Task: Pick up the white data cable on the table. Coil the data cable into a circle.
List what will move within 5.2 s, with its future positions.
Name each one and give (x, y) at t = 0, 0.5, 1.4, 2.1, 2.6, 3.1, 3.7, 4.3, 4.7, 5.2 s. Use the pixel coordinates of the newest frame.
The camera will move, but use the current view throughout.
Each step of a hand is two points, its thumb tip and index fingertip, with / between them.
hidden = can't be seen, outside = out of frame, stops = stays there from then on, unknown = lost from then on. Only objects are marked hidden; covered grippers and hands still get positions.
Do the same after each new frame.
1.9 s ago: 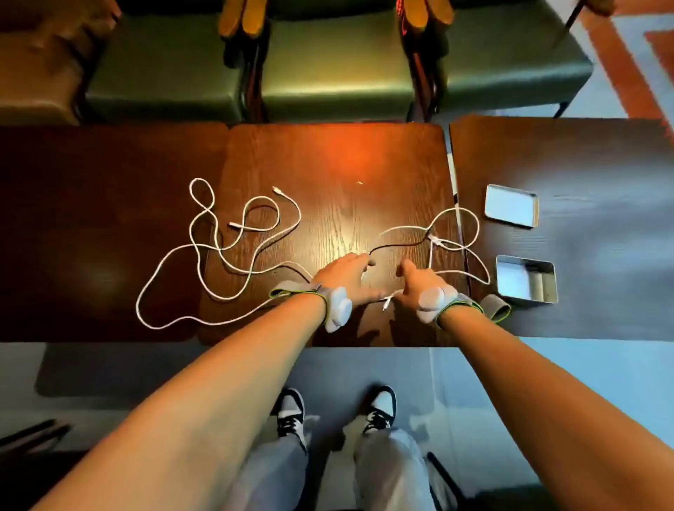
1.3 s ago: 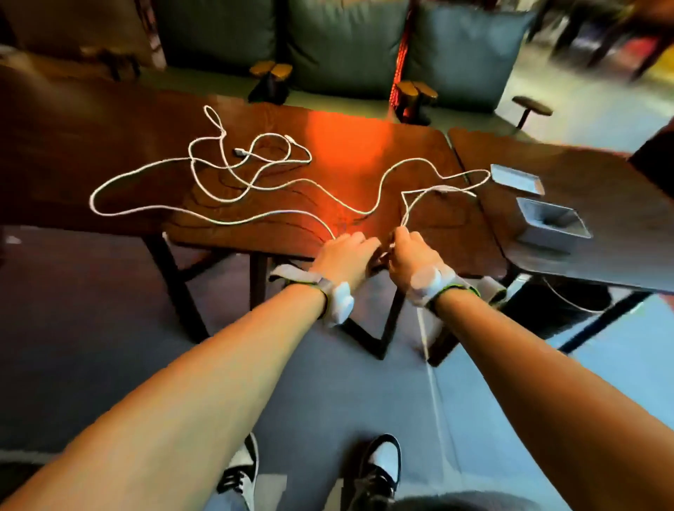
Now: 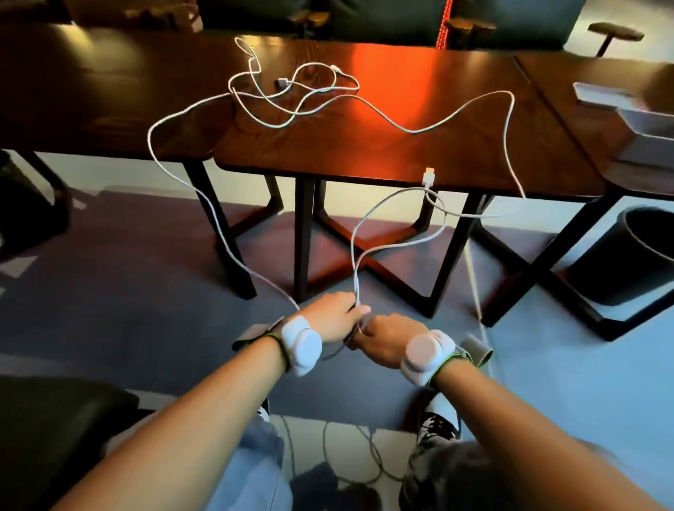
white data cable: (200, 193) (202, 207) (191, 219) (195, 209) (201, 212) (203, 211) (206, 215) (215, 219) (213, 222) (242, 233)
white data cable: (350, 96) (360, 99) (376, 120) (338, 115) stops
left hand: (368, 305)/(352, 321) (345, 311)/(337, 330) (307, 307)/(305, 315) (349, 312)/(334, 327) (353, 306)/(340, 325) (354, 307)/(343, 329) (360, 299)/(366, 313) (363, 279)/(368, 287) (349, 276)/(350, 285) (356, 277)/(350, 276)
right hand: (349, 333)/(369, 349) (399, 249)/(396, 254) (424, 249)/(441, 263) (437, 141)/(430, 128) (428, 144)/(428, 142) (432, 135)/(426, 146) (382, 212)/(385, 231) (355, 302)/(358, 303) (380, 298)/(374, 302) (402, 279)/(404, 286)

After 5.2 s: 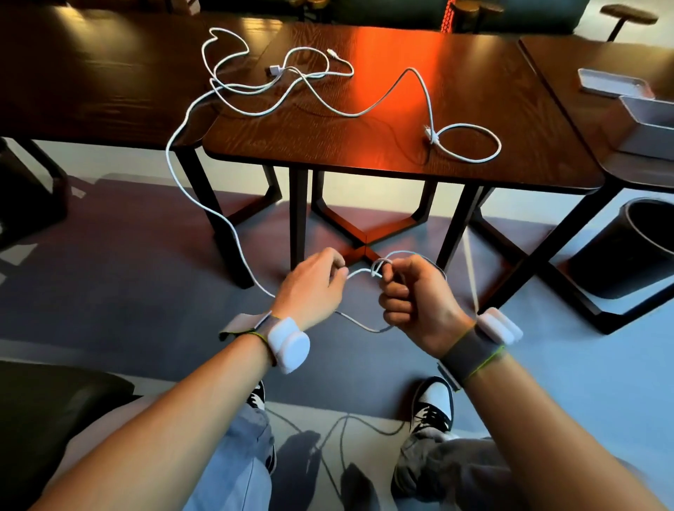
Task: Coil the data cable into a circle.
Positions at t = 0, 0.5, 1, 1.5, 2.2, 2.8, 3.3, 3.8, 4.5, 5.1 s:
white data cable: (230, 224) (249, 208) (225, 223) (216, 234) (223, 230) (231, 224) (242, 230) (231, 231) (237, 241) (248, 247)
left hand: (345, 270)/(340, 268) (344, 242)/(375, 259) (372, 291)/(376, 286) (368, 253)/(366, 281) (361, 257)/(343, 274) (342, 278)/(328, 284) (382, 315)/(350, 320) (376, 268)/(365, 276) (352, 231)/(352, 266) (372, 245)/(378, 276)
right hand: (390, 272)/(391, 280) (330, 343)/(329, 356) (382, 270)/(374, 284) (332, 316)/(337, 332) (341, 295)/(362, 316) (370, 265)/(397, 308) (366, 270)/(371, 307) (345, 291)/(354, 328) (373, 267)/(388, 284) (365, 264)/(389, 293)

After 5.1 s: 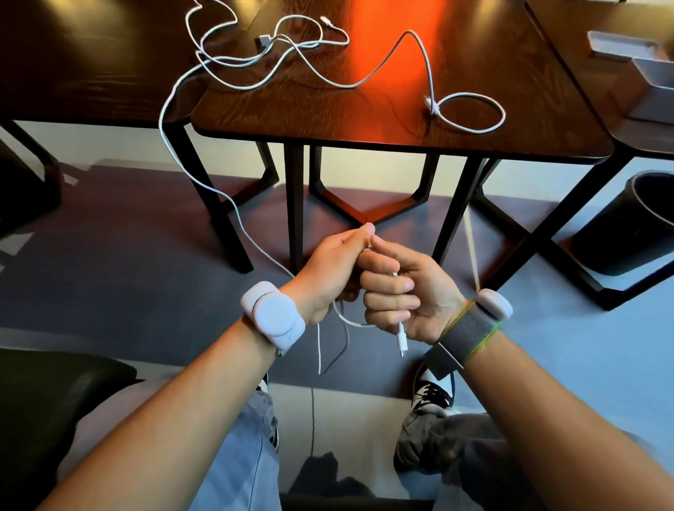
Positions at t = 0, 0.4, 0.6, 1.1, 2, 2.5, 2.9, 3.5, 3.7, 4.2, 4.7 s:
white data cable: (241, 227) (242, 233) (243, 234) (272, 233) (277, 244) (414, 251) (393, 238) (364, 254) (371, 277) (395, 268) (379, 280)
left hand: (371, 222)/(378, 253) (390, 283)/(382, 313) (391, 284)/(370, 312) (370, 217)/(371, 245) (374, 219)/(394, 256) (388, 277)/(397, 311) (393, 302)/(375, 322) (361, 233)/(358, 226) (372, 230)/(386, 244) (377, 228)/(375, 250) (375, 240)/(375, 257)
right hand: (364, 241)/(389, 270) (438, 212)/(428, 226) (403, 217)/(396, 245) (369, 249)/(396, 277) (373, 229)/(382, 254) (434, 205)/(403, 193) (364, 244)/(347, 242) (367, 235)/(369, 283) (380, 228)/(398, 269) (375, 238)/(392, 278) (390, 219)/(389, 255)

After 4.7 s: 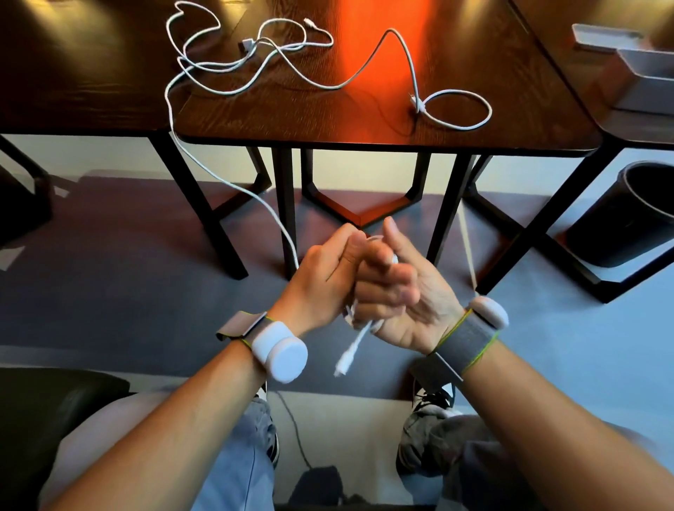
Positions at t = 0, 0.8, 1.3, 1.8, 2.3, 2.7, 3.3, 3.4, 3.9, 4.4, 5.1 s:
white data cable: (369, 284) (392, 267) (377, 264) (372, 284) (368, 296) (362, 282) (402, 262) (404, 256) (388, 262) (394, 258) (366, 286)
left hand: (364, 243)/(364, 261) (377, 314)/(343, 295) (376, 247)/(358, 254) (364, 261)/(370, 253) (366, 268)/(376, 258) (368, 273)/(367, 267) (369, 276)/(356, 301) (377, 289)/(350, 304) (385, 323)/(355, 331) (354, 300)/(332, 296) (347, 279)/(360, 253)
right hand: (377, 221)/(376, 258) (353, 266)/(364, 312) (373, 230)/(412, 274) (373, 234)/(410, 269) (369, 256)/(417, 280) (360, 243)/(404, 283) (425, 207)/(422, 234) (432, 205)/(408, 211) (400, 212)/(361, 214) (344, 274)/(357, 293) (342, 247)/(356, 309)

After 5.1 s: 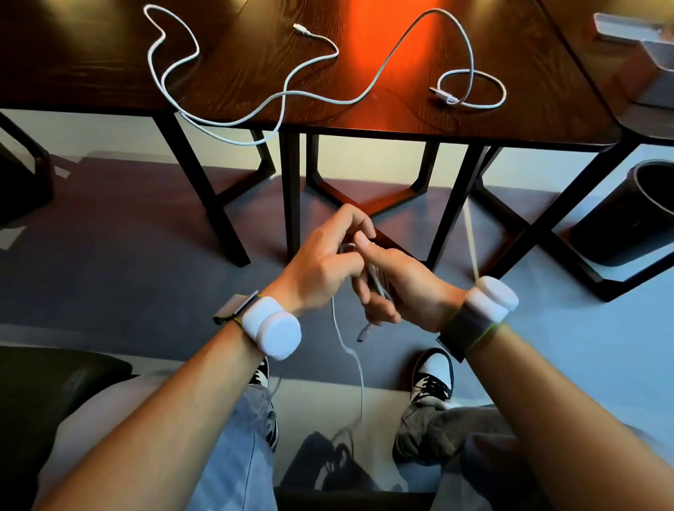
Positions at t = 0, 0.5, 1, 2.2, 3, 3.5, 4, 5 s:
white data cable: (375, 276) (375, 267) (363, 259) (373, 296) (375, 294) (400, 273) (413, 257) (411, 237)
left hand: (355, 269)/(369, 243) (360, 266)/(377, 250) (347, 243)/(353, 237) (344, 287)/(357, 290) (352, 282)/(389, 272) (374, 279)/(387, 270) (394, 240)/(408, 253) (413, 307)/(398, 323)
right hand: (352, 236)/(364, 299) (379, 271)/(372, 276) (378, 242)/(375, 252) (341, 259)/(352, 307) (350, 262)/(380, 309) (379, 230)/(361, 261) (427, 193)/(409, 193) (434, 197)/(416, 186)

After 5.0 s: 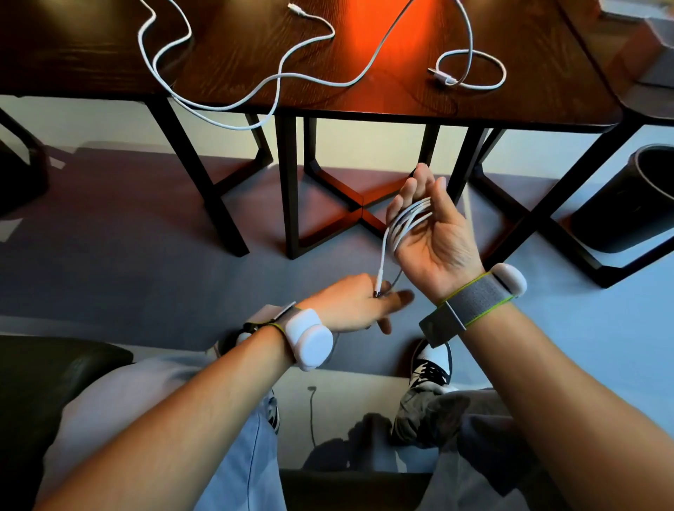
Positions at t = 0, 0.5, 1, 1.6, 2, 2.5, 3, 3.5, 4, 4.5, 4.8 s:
white data cable: (409, 221) (437, 218) (376, 276) (376, 253) (363, 273) (361, 276) (365, 264) (352, 263) (367, 278) (355, 264) (359, 265)
left hand: (411, 292)/(396, 308) (387, 255)/(389, 302) (357, 227)/(344, 242) (370, 230)/(384, 218) (351, 251)/(354, 261) (347, 258)/(336, 263) (376, 246)/(370, 253) (345, 207)/(338, 242) (360, 226)/(360, 268) (345, 192)/(335, 229) (312, 166)/(315, 216)
right hand: (432, 180)/(414, 169) (410, 189)/(392, 194) (351, 230)/(352, 285) (373, 226)/(391, 242) (373, 255)/(367, 245) (373, 255)/(359, 253) (387, 242)/(374, 237) (347, 248)/(349, 250) (364, 212)/(355, 270) (362, 209)/(378, 247) (366, 217)/(395, 256)

